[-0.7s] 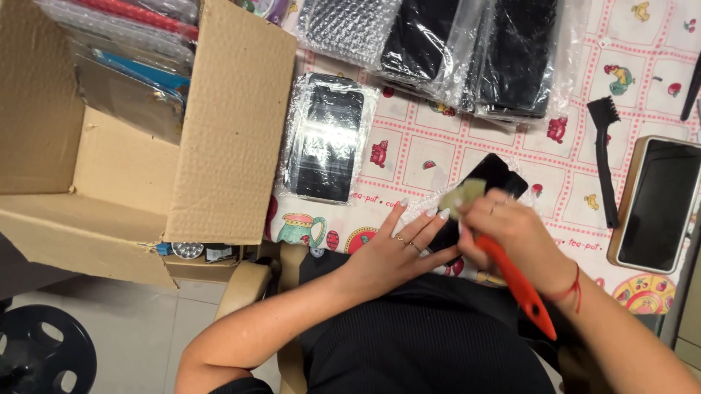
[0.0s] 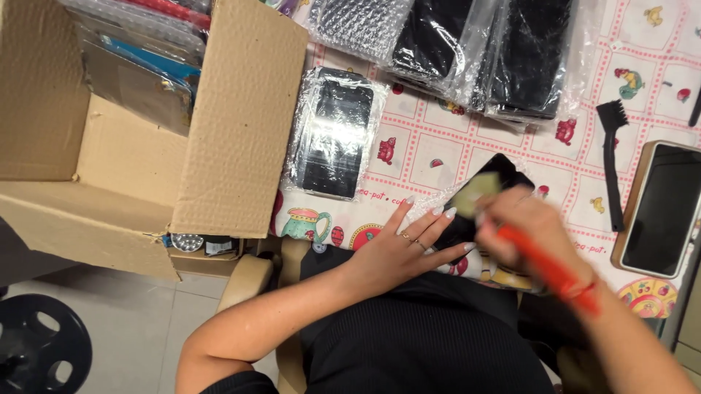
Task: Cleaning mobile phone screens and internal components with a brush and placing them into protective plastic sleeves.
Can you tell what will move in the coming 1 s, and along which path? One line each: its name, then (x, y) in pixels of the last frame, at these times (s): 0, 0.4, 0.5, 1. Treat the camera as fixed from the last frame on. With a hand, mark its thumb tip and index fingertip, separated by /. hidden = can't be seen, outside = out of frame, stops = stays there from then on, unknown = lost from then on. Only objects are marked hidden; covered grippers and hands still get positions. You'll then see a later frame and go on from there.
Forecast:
paintbrush with red-orange handle: (524, 244) (543, 219) (530, 224) (543, 236)
right hand: (485, 216)/(487, 217) (500, 196)/(509, 205) (494, 198)/(493, 197) (496, 209)/(489, 199)

